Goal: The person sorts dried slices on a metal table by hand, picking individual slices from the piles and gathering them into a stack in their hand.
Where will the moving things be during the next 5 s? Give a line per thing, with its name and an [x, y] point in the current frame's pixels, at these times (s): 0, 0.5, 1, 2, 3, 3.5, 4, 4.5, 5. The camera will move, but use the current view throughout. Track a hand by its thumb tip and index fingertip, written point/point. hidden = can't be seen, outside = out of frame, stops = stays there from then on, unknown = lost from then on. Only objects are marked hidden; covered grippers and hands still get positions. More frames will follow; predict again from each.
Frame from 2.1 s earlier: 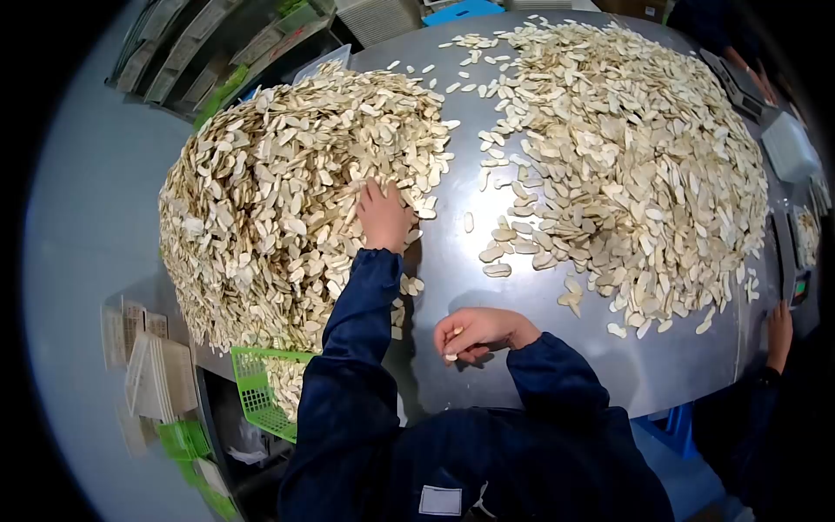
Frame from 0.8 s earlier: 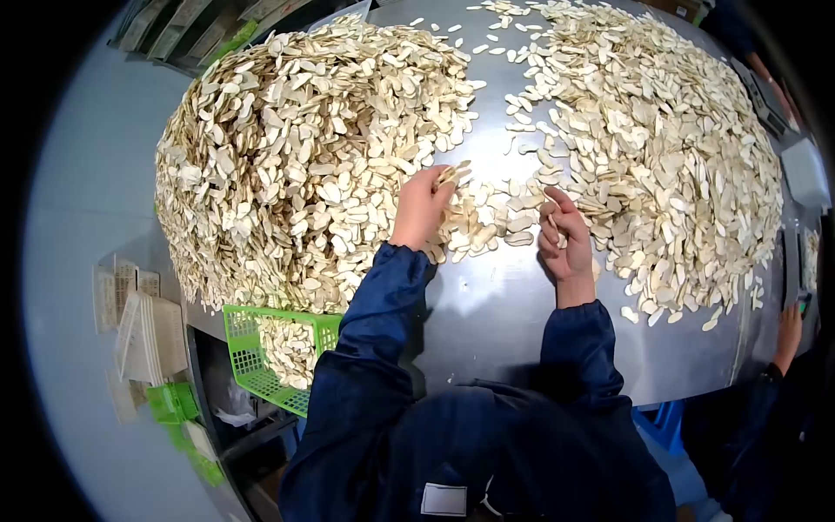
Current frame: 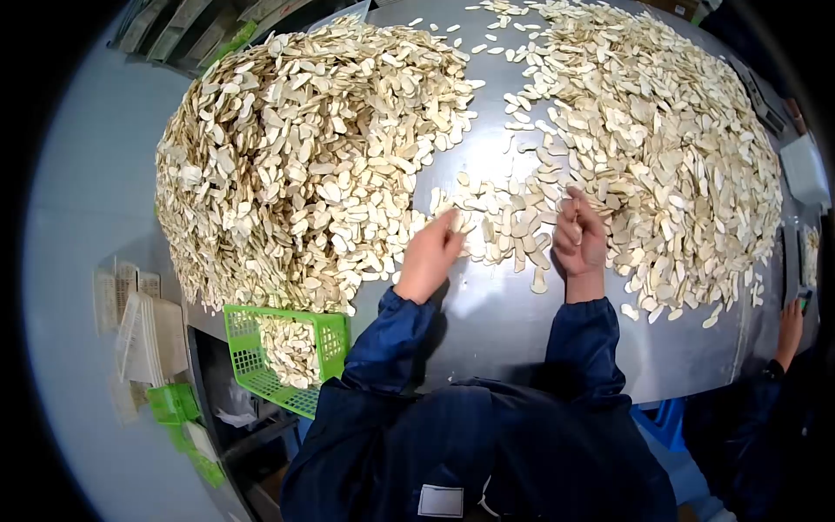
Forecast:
small stack of pale dried slices: [569, 235] [544, 274] [491, 316] [489, 303] [502, 282] [509, 267] [539, 266] [506, 287] [540, 268]
left hand: [459, 236]/[454, 213] [441, 232]/[439, 221] [513, 207]/[518, 180] [526, 203]/[527, 190] [497, 205]/[495, 200] [475, 216]/[477, 206] [405, 266]/[401, 256] [451, 243]/[453, 222] outside/[281, 514]
right hand: [582, 207]/[569, 188] [542, 239]/[544, 209] [492, 320]/[476, 290] [489, 306]/[470, 294] [497, 268]/[481, 263] [508, 245]/[491, 249] [532, 236]/[524, 227] [495, 293]/[475, 273] [533, 229]/[523, 222]

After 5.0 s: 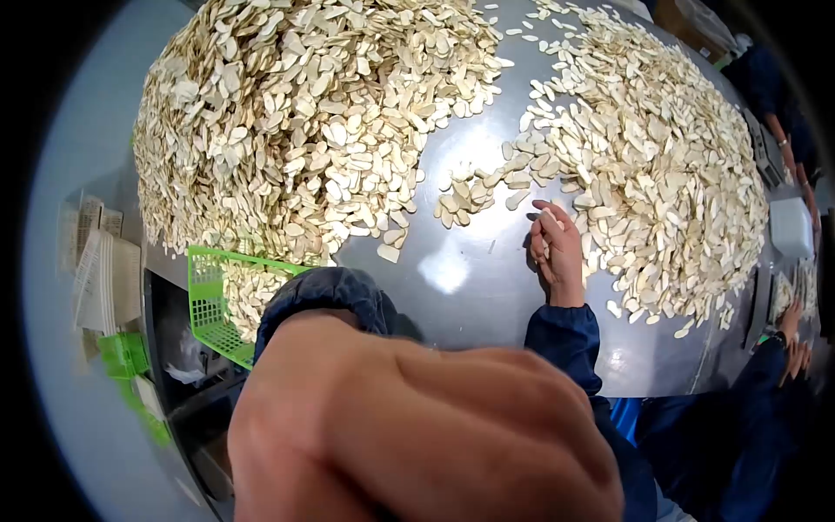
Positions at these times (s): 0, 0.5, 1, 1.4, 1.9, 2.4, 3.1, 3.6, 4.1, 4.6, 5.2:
small stack of pale dried slices: [544, 251] [500, 247] [441, 244] [408, 273] [406, 278] [409, 276] [406, 308] [410, 305] [424, 292] [405, 332] [417, 306]
left hand: outside [239, 501]/[272, 473] [404, 250]/[438, 246] [413, 241]/[417, 242] [416, 251]/[423, 255] [416, 245]/[424, 248] [429, 299]/[433, 309] [427, 289]/[438, 306] [434, 253]/[457, 277] [428, 332]/[417, 341] [444, 288]/[438, 306]
right hand: [545, 212]/[534, 203] [517, 185]/[520, 181] [435, 230]/[429, 230] [461, 199]/[461, 181] [475, 199]/[485, 187] [545, 197]/[553, 183] [446, 221]/[447, 204] [516, 186]/[521, 180] [443, 243]/[443, 240] [402, 253]/[400, 250] [643, 191]/[646, 181]

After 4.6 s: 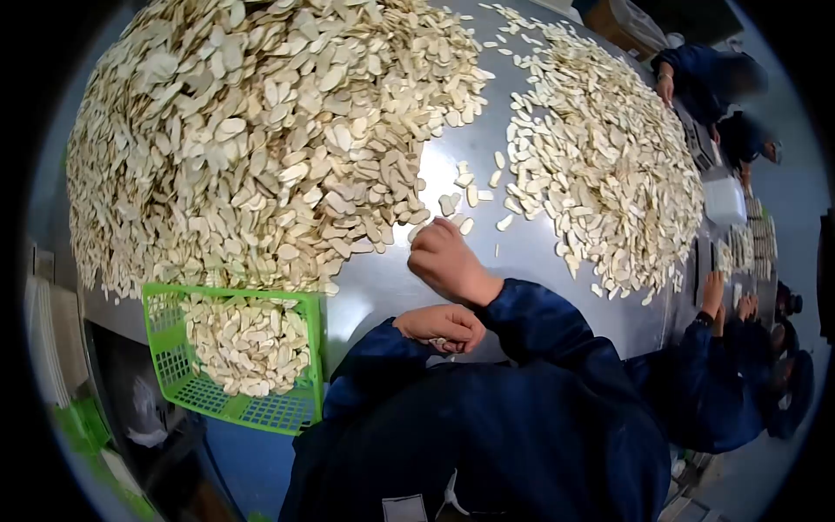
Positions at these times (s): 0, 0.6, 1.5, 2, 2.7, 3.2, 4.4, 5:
small stack of pale dried slices: [446, 345] [453, 317] [454, 310] [458, 305] stops
left hand: [471, 340]/[461, 351] [478, 294]/[473, 312] [475, 287]/[475, 303] [474, 272]/[487, 289] [473, 283]/[476, 298] [465, 277]/[471, 288] stops
right hand: [417, 266]/[419, 263] [618, 191]/[620, 183] [568, 189]/[572, 188] [500, 261]/[494, 249] [576, 138]/[574, 130] [478, 170]/[479, 156] [536, 219]/[539, 204] [669, 209]/[676, 201]

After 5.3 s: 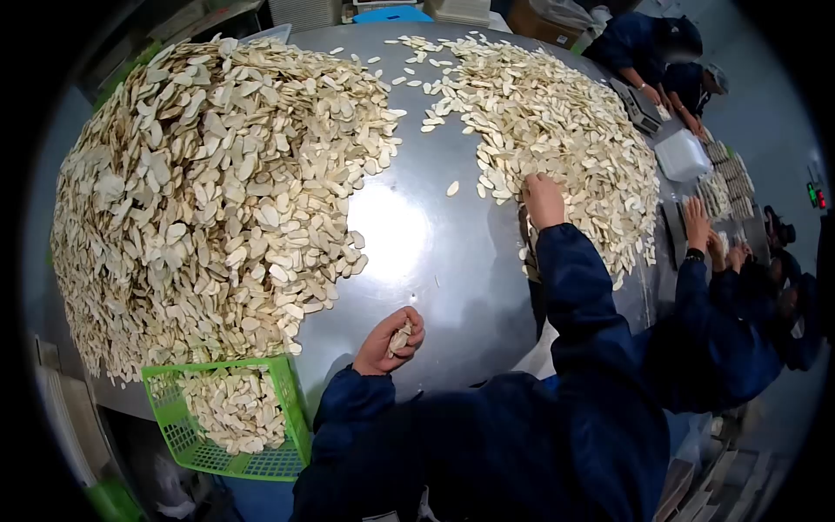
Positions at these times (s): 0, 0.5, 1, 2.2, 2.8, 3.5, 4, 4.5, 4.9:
pale oval dried slice: hidden [518, 203] [448, 282] hidden hidden hidden hidden hidden hidden
left hand: [404, 312]/[411, 323] [405, 312]/[411, 322] [400, 307]/[415, 310] [396, 303]/[425, 312] [405, 314]/[411, 328] [412, 323]/[417, 319] [417, 323]/[416, 323] [404, 314]/[407, 317] [395, 312]/[401, 317]
right hand: [528, 189]/[530, 185] [523, 211]/[517, 208] [455, 291]/[446, 276] [459, 319]/[460, 310] [557, 267]/[556, 259] [422, 332]/[423, 341] [422, 330]/[425, 339] [562, 266]/[572, 262] [592, 270]/[597, 269]

